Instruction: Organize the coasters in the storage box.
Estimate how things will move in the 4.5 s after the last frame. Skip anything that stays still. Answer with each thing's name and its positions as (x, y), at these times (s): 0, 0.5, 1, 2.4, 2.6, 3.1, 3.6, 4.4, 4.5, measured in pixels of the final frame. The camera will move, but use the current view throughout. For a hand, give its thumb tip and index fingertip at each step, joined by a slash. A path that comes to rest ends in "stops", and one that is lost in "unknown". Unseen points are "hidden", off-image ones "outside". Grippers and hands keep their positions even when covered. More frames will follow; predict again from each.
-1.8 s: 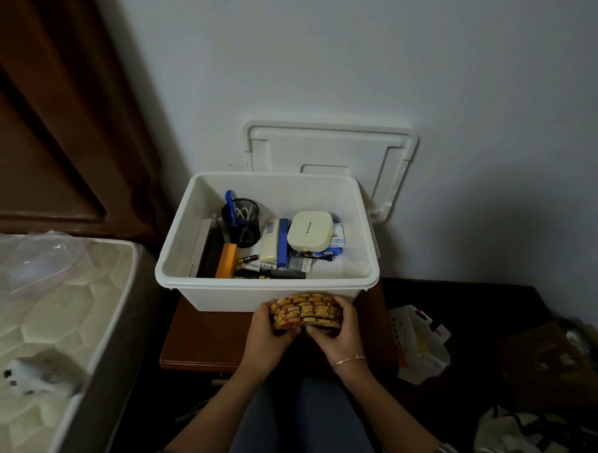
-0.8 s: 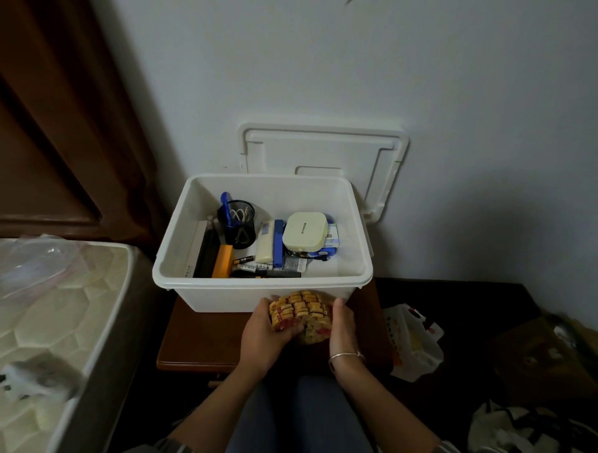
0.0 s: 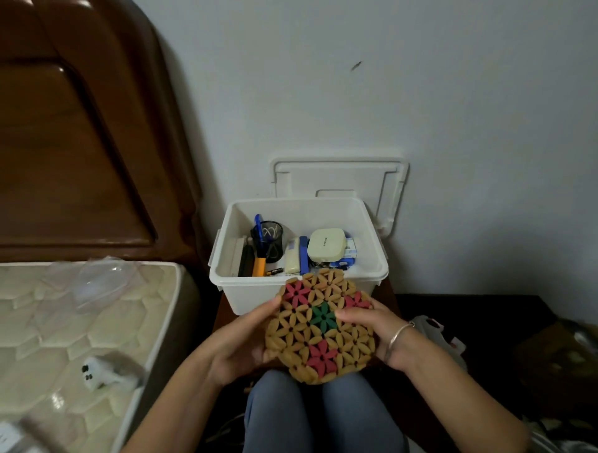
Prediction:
stack of woven bamboo coasters: (320, 325) (290, 315) (231, 298) (291, 284) (276, 286) (310, 297) (360, 324) (360, 320) (362, 319)
white plastic storage box: (298, 250) (298, 250) (298, 253) (311, 286) (311, 286) (311, 286) (308, 285) stops
left hand: (284, 300)/(301, 304) (280, 318)/(284, 301) (221, 306)/(229, 290) (288, 288)/(283, 277) (271, 290)/(270, 280) (304, 295)/(307, 298) (351, 323)/(349, 329) (352, 334)/(334, 305) (350, 337)/(343, 304)
right hand: (333, 319)/(328, 299) (298, 301)/(303, 290) (331, 278)/(325, 270) (349, 308)/(344, 307) (339, 327)/(345, 326) (381, 280)/(376, 266) (394, 287)/(399, 257) (397, 283)/(404, 256) (398, 283)/(403, 255)

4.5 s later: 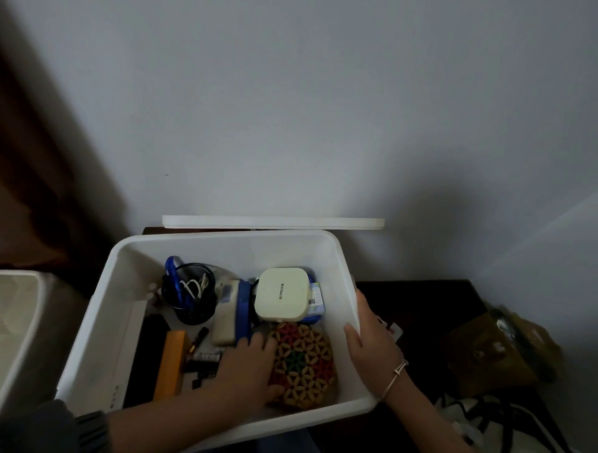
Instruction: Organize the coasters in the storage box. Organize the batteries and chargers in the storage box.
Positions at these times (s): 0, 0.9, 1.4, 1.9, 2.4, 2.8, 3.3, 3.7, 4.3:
white plastic storage box: (224, 332) (228, 334) (230, 330) (228, 329) (229, 328) (228, 330) (227, 329) (231, 326) (243, 329)
pale green square case: (282, 293) (282, 293) (282, 293) (282, 293) (285, 292) (285, 290) (289, 287) (286, 273) (87, 323)
left hand: (285, 383)/(278, 333) (284, 367)/(296, 331) (263, 392)/(273, 389) (280, 379)/(266, 389) (285, 289)/(265, 302) (289, 295)/(273, 305) (281, 293)/(268, 301) (269, 273)/(263, 280) (30, 307)/(68, 291)
right hand: (349, 319)/(357, 280) (348, 320)/(353, 282) (348, 322)/(353, 283) (349, 322)/(352, 284) (348, 323)/(350, 286) (347, 321)/(351, 285) (348, 322)/(348, 287) (351, 322)/(347, 289) (215, 372)/(217, 337)

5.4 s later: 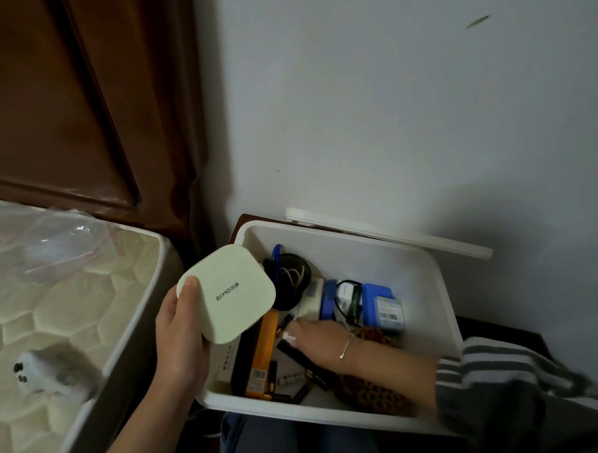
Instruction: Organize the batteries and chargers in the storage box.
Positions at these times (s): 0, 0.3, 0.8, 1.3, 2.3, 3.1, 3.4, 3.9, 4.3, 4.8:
white battery: (290, 338) (363, 292) (363, 297) stops
bunch of white and black batteries: hidden (319, 353) (319, 353) (316, 355) (310, 360) (351, 294) stops
handful of mixed batteries: (291, 386) (291, 386) (291, 386) (291, 386) (291, 386) (291, 386) (291, 386) (277, 388) (276, 388) (293, 369)
right hand: (292, 344)/(296, 334) (360, 291)/(368, 290) (321, 324)/(323, 309) (315, 358)/(316, 350) (310, 363)/(311, 356) (352, 290)/(350, 290) (311, 364)/(303, 343) (293, 381)/(287, 370) (274, 393)/(286, 391) (294, 386)/(286, 373)

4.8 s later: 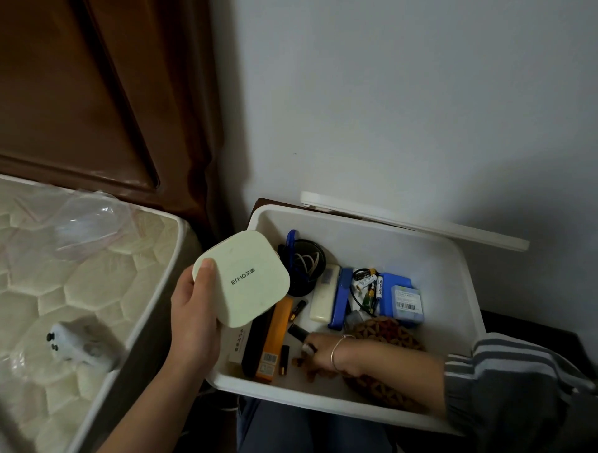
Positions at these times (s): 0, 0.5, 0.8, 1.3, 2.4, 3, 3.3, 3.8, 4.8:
black comb: (298, 333) (298, 333) (298, 333) (298, 333) (299, 349) (304, 384) (298, 371) (299, 379) (421, 305)
handful of mixed batteries: (306, 355) (287, 361) (291, 355) (381, 284) (377, 288) stops
right hand: (305, 372)/(298, 358) (284, 346)/(288, 338) (287, 362)/(297, 360) (373, 277)/(381, 290) (317, 347)/(313, 330) (320, 378)/(317, 362) (317, 365)/(312, 347) (313, 377)/(308, 362) (324, 311)/(316, 299)

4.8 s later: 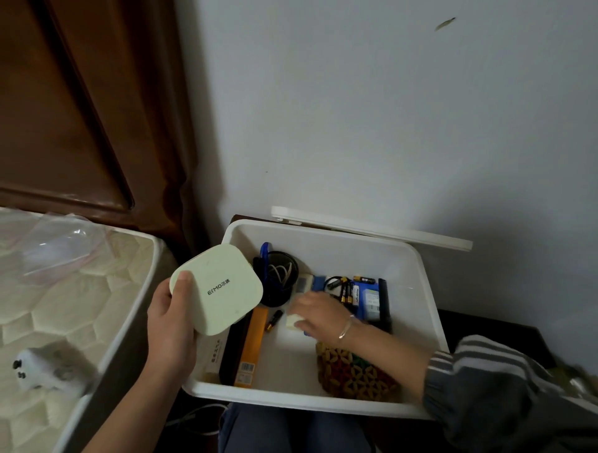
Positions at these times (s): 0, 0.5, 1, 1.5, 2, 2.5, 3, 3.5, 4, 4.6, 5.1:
pale green square case: (218, 289) (217, 287) (216, 289) (217, 289) (217, 289) (227, 296) (300, 365) (302, 364) (306, 366) (308, 366) (317, 372)
black and gold battery: (274, 320) (275, 339) (290, 349) (305, 359) (318, 303) hidden hidden hidden hidden hidden hidden
left hand: (184, 276)/(194, 267) (183, 275)/(195, 269) (184, 275)/(195, 268) (184, 274)/(195, 269) (184, 275)/(195, 268) (198, 275)/(202, 269) (290, 324)/(286, 323) (280, 361)/(285, 328) (285, 382)/(302, 342) (288, 381)/(303, 343) (335, 318)/(332, 327)
right hand: (297, 318)/(290, 307) (288, 336)/(286, 337) (298, 347)/(298, 347) (317, 356)/(315, 355) (317, 301)/(320, 296) (363, 282)/(367, 275) (423, 296)/(430, 278) (420, 296)/(430, 273) (419, 298)/(426, 274) (416, 302)/(419, 274) (418, 303)/(419, 276)

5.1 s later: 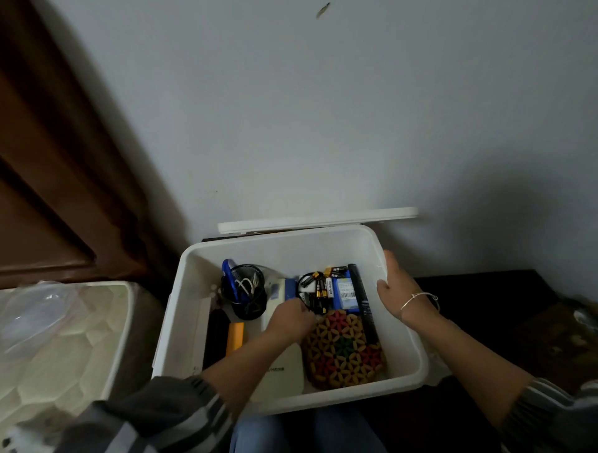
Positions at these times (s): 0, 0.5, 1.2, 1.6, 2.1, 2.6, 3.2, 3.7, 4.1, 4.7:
blue battery pack with black cables: (343, 291) (343, 291) (352, 290) (354, 276) (344, 284) (399, 254) (417, 243) (420, 247) (415, 242) (410, 237)
small clear case with barcode label: (347, 293) (347, 293) (347, 293) (347, 293) (347, 293) (347, 293) (355, 284) (341, 272) (297, 316) (290, 321)
left hand: (309, 314)/(306, 324) (320, 298)/(310, 300) (347, 235)/(354, 244) (352, 224)/(361, 236) (353, 192)/(369, 215) (300, 218)/(318, 230) (361, 290)/(347, 274) (336, 269)/(330, 266) (292, 292)/(289, 286) (361, 291)/(361, 293)
right hand: (381, 279)/(378, 253) (380, 278)/(384, 249) (379, 279)/(385, 249) (381, 279)/(385, 251) (335, 298)/(360, 262) (387, 250)/(385, 245) (411, 229)/(406, 236) (409, 232)/(413, 244) (406, 229)/(415, 239) (397, 229)/(420, 233)

